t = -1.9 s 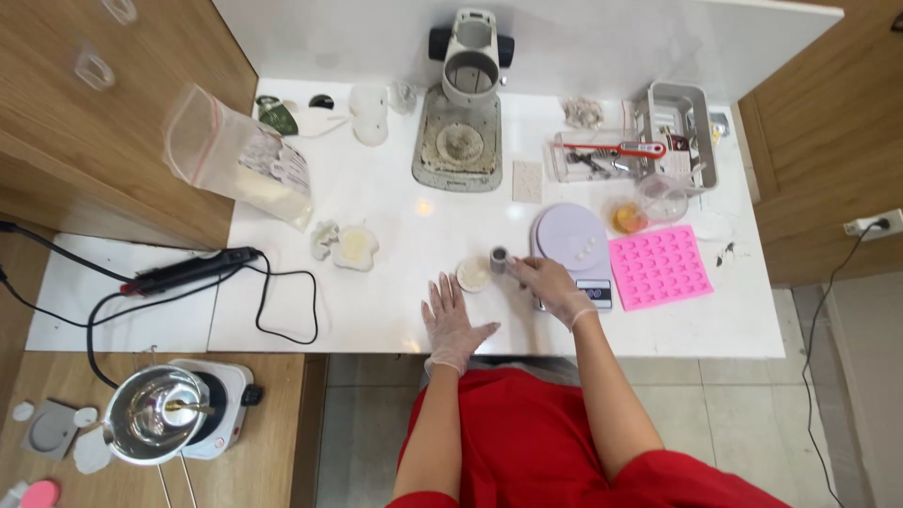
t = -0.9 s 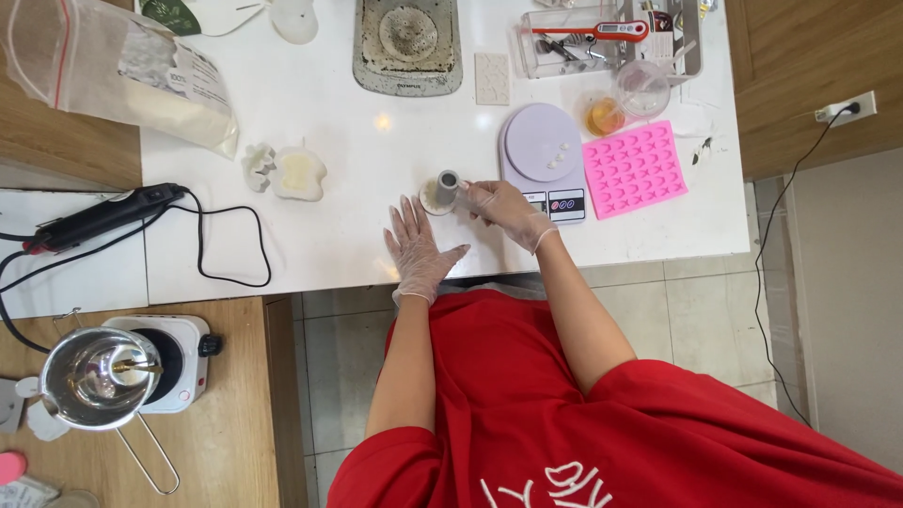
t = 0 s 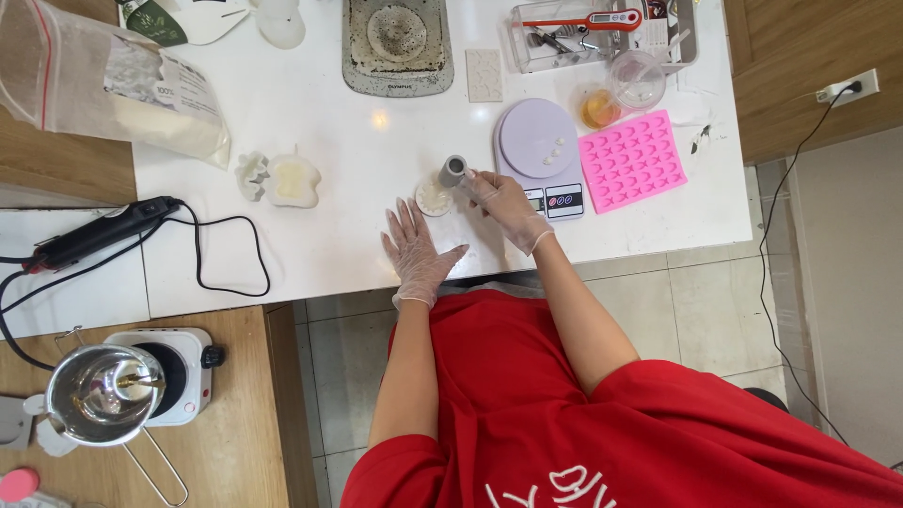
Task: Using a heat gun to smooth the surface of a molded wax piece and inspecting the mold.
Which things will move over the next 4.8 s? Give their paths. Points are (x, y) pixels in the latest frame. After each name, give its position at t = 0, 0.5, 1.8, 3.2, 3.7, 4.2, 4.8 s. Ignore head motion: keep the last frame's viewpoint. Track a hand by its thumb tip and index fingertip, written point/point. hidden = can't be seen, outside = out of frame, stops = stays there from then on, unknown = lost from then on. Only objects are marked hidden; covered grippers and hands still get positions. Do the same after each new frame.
right hand: (463, 174)/(461, 192) (464, 175)/(459, 200) (463, 174)/(462, 202) (473, 172)/(472, 207) (473, 172)/(472, 204) (474, 175)/(472, 199) (473, 181)/(477, 211)

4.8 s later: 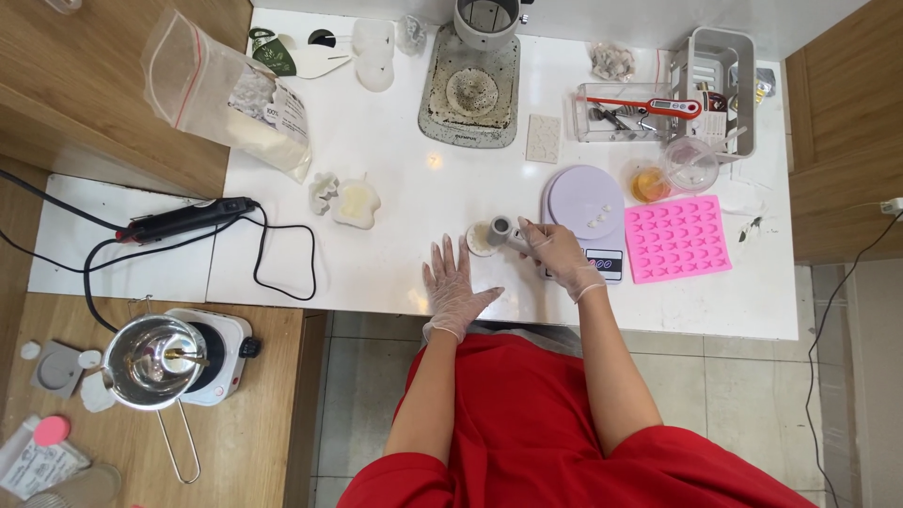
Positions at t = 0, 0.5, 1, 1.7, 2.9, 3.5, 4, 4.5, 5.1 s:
small gray handheld heat gun: (506, 233) (513, 229) (504, 239) (505, 235) (504, 242) (499, 249) (511, 240) (499, 236) (527, 225)
right hand: (520, 227)/(519, 256) (529, 226)/(529, 237) (524, 230)/(518, 253) (525, 230)/(516, 257) (523, 232)/(517, 257) (515, 241)/(511, 258) (533, 236)/(530, 249) (512, 235)/(508, 245) (521, 245)/(523, 240)

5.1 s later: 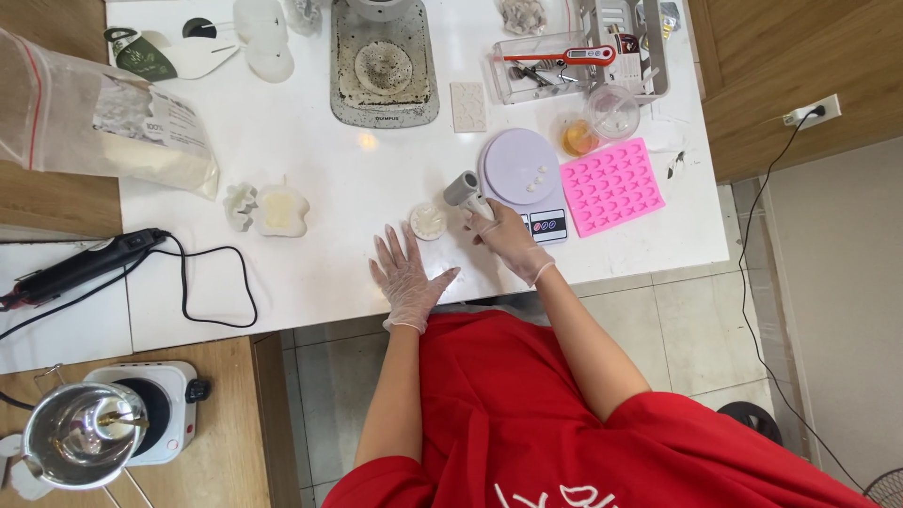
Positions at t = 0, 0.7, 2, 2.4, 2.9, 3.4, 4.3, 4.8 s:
small gray handheld heat gun: (467, 195) (445, 208) (458, 205) (499, 188) (493, 218) (488, 218) stops
left hand: (458, 271)/(406, 224) (460, 270)/(408, 225) (461, 267)/(411, 223) (454, 244)/(414, 206) (454, 238)/(426, 203) (442, 220)/(413, 197) (418, 212)/(414, 201) (435, 226)/(418, 209)
right hand: (465, 217)/(466, 211) (450, 231)/(455, 215) (467, 229)/(473, 211) (493, 210)/(495, 206) (488, 241)/(494, 225) (483, 243)/(488, 228) stops

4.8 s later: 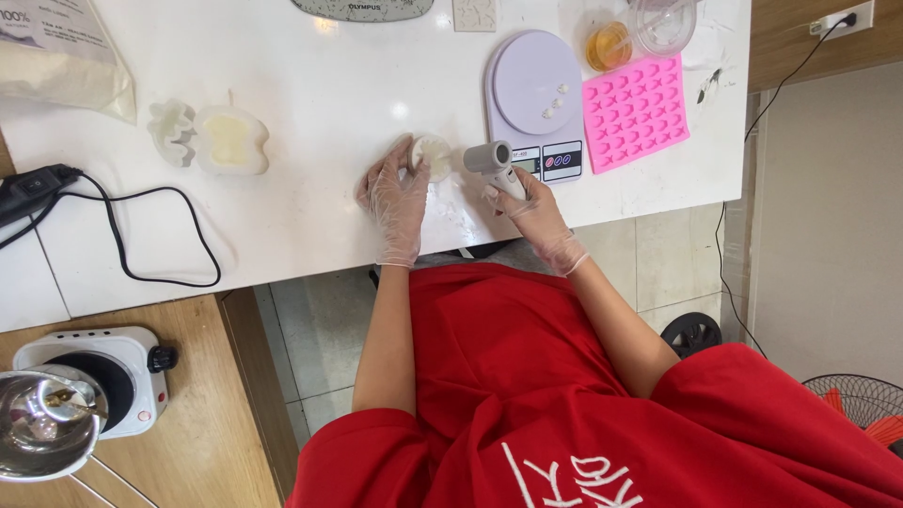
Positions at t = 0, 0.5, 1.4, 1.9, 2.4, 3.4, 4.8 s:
small gray handheld heat gun: (494, 164) (493, 166) (493, 167) (468, 153) (453, 166) (449, 165) (446, 136)
left hand: (431, 163)/(410, 140) (431, 164)/(408, 138) (422, 150)/(408, 140) (414, 153)/(414, 138) (415, 154)/(416, 139) (402, 155)/(410, 143) (444, 160)/(430, 118)
right hand: (485, 194)/(489, 174) (485, 195)/(492, 177) (484, 196)/(491, 178) (465, 180)/(477, 159) (449, 195)/(456, 168) (454, 196)/(456, 168) (453, 174)/(458, 144)

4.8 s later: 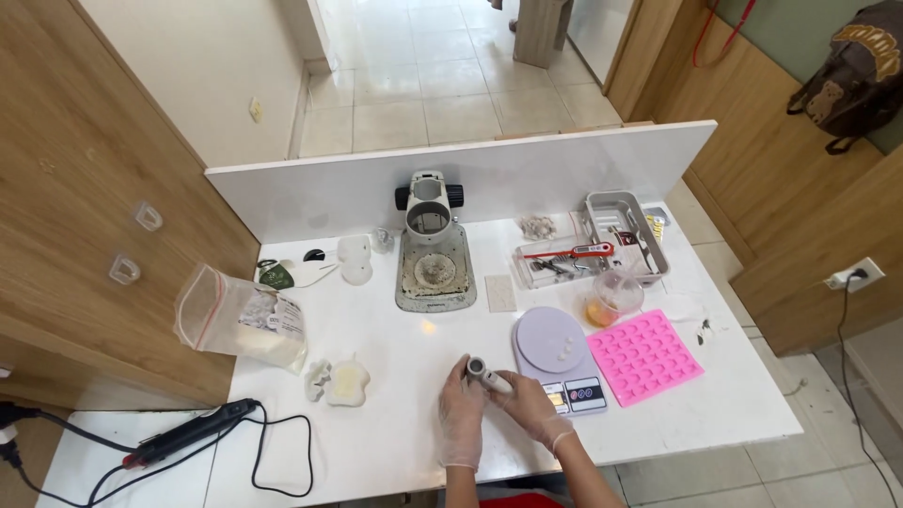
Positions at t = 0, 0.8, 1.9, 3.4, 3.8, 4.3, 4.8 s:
small gray handheld heat gun: (483, 373) (479, 370) (478, 376) (490, 385) (485, 383) (480, 392) (482, 392)
left hand: (475, 382)/(468, 360) (469, 377)/(465, 359) (465, 384)/(460, 360) (485, 421)/(454, 391) stops

